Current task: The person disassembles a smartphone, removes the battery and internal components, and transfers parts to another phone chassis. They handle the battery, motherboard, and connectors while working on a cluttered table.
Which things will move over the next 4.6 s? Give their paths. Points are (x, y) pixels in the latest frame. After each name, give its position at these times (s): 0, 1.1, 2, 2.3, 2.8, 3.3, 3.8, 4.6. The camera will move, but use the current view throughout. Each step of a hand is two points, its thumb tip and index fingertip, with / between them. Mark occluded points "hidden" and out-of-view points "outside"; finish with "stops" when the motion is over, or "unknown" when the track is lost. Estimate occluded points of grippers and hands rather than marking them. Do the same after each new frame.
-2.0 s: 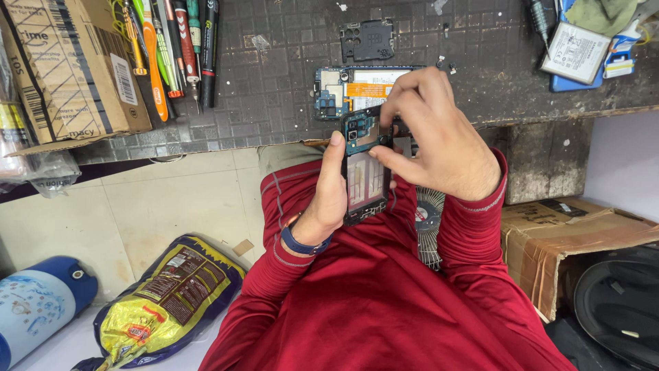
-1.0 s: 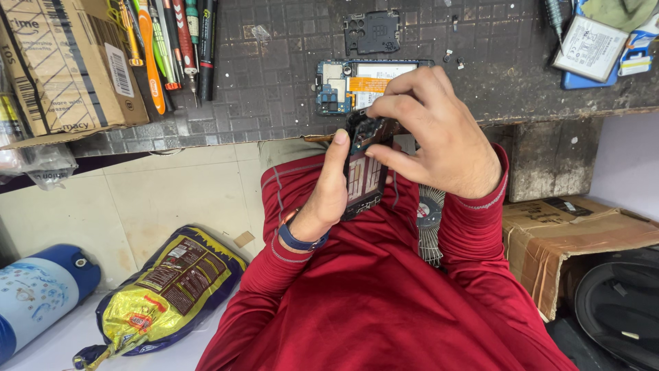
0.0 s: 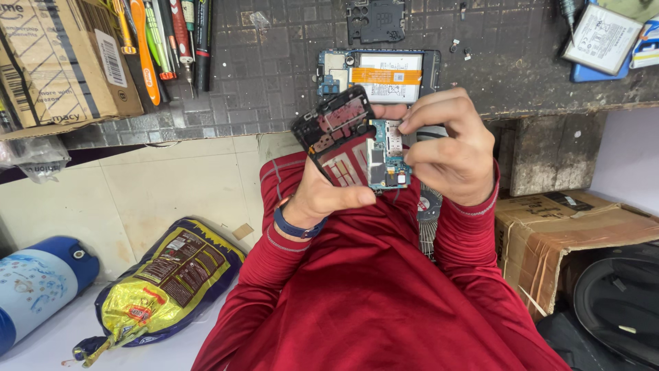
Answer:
black phone chassis without battery: (343, 144) (337, 132) (335, 127) (334, 126) (335, 127) (338, 128) stops
teal phone motherboard: (388, 155) (373, 132) (370, 127) (367, 123) (368, 122) (373, 126) stops
left hand: (376, 190)/(375, 109) (383, 171)/(361, 94) (379, 164)/(360, 91) (363, 157)/(354, 85) (363, 158)/(355, 82) (378, 165)/(361, 89) (384, 169)/(367, 96) (383, 168)/(365, 94)
right hand: (405, 152)/(407, 151) (391, 150)/(395, 137) (389, 147)/(393, 134) (487, 66)/(493, 66) (474, 73)/(487, 67) (395, 143)/(398, 134) stops

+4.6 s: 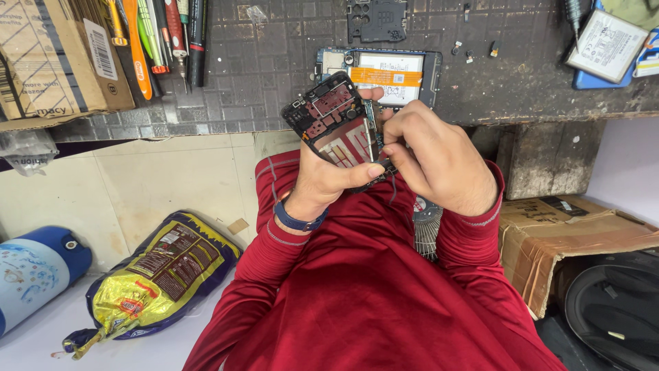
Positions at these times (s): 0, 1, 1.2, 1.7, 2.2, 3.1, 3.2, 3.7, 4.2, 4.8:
black phone chassis without battery: (337, 130) (334, 132) (338, 134) (332, 129) (326, 127) (327, 131) (326, 129) (328, 129) (354, 144) (370, 157)
teal phone motherboard: (372, 131) (369, 131) (371, 131) (366, 126) (362, 125) (365, 129) (363, 128) (351, 123) (373, 140) (375, 113)
left hand: (379, 170)/(363, 94) (376, 169)/(359, 93) (379, 168)/(363, 99) (376, 163)/(355, 91) (373, 163)/(350, 86) (374, 171)/(353, 96) (371, 168)/(351, 93) (337, 150)/(346, 83) (352, 147)/(376, 108) (335, 126)/(394, 124)
right hand: (390, 147)/(393, 136) (383, 148)/(386, 134) (386, 150)/(382, 135) (382, 139)/(386, 129) (377, 137)/(386, 131) (380, 144)/(387, 134) (381, 144)/(390, 136) (491, 81)/(496, 77) (387, 173)/(399, 136) (393, 121)/(409, 102)

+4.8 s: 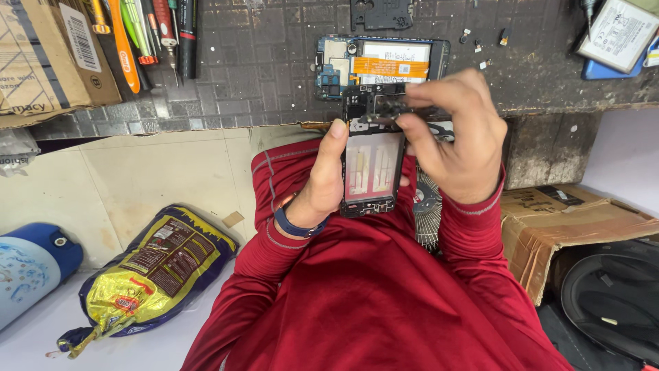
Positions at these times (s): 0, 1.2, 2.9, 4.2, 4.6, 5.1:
black phone chassis without battery: (372, 150) (372, 154) (358, 134) hidden hidden hidden
teal phone motherboard: (379, 106) (374, 112) (344, 97) hidden hidden hidden
left hand: (335, 119)/(396, 116) (361, 126)/(395, 128) (351, 128)/(367, 92) (302, 116)/(313, 104) (302, 115)/(312, 108) (293, 111)/(295, 102)
right hand: (398, 114)/(415, 94) (386, 114)/(391, 86) (393, 177)/(389, 169) unknown

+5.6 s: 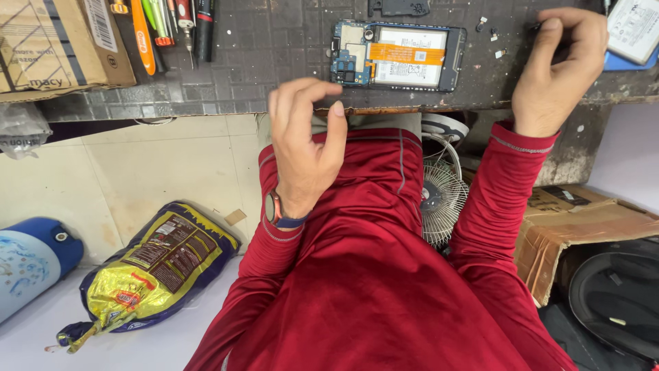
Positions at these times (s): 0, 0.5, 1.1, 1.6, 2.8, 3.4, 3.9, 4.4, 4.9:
small black camera module with gold connector: (536, 26) (520, 41) (451, 45) (451, 47) (453, 48) (435, 51) hidden hidden hidden
left hand: (335, 107)/(334, 88) (355, 103)/(321, 53) (369, 105)/(344, 56) (366, 96)/(345, 11) (351, 84)/(343, 20) (351, 44)/(339, 19) (356, 40)/(347, 17) stops
right hand: (555, 27)/(546, 28) (541, 38)/(535, 37) (470, 39)/(465, 37) (472, 40)/(466, 37) (470, 42)/(462, 40) (433, 67)/(435, 53) (382, 68)/(376, 72) (384, 66)/(375, 66) (391, 56)/(383, 52)

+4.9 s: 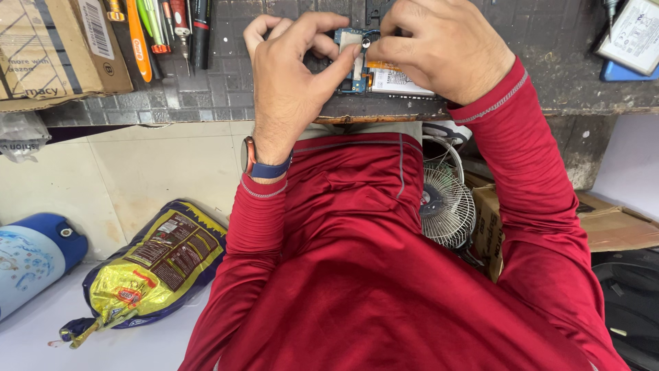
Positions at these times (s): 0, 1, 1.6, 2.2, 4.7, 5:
blue motherboard with silver shield: (352, 59) (352, 59) (352, 58) (363, 50) (426, 49) (401, 63)
left hand: (355, 46)/(343, 25) (355, 46)/(344, 24) (355, 46)/(344, 24) (365, 35)/(345, 32) (412, 62)/(427, 27) (390, 77)/(412, 60)
right hand: (390, 63)/(382, 58) (393, 27)/(382, 27) (383, 34)/(379, 28) (360, 91)/(381, 20) unknown

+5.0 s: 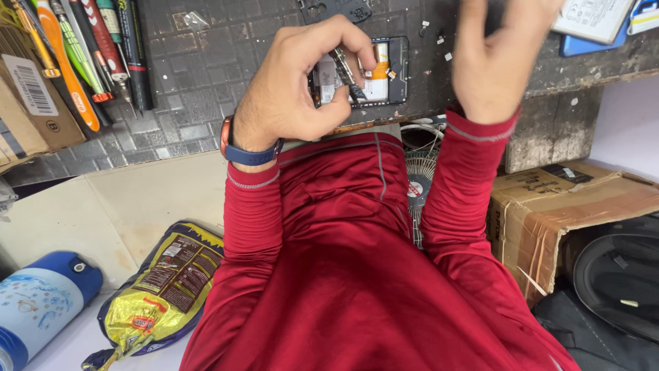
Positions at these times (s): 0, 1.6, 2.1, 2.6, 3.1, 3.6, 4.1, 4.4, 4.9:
blue motherboard with silver shield: (347, 72) (350, 33) (344, 31) (334, 31) stops
left hand: (341, 87)/(358, 68) (352, 26)/(346, 24) (351, 24)/(346, 26) (361, 22)/(357, 14) (361, 26)/(359, 22) (362, 27)/(360, 20) (363, 29)/(359, 25) stops
right hand: (476, 1)/outside (471, 43)/(477, 46) (402, 18)/(409, 6) (385, 12)/(398, 2) (379, 11)/(389, 13) (383, 14)/(386, 19) (385, 13)/(390, 29) (379, 19)/(385, 24) (378, 18)/(390, 14)

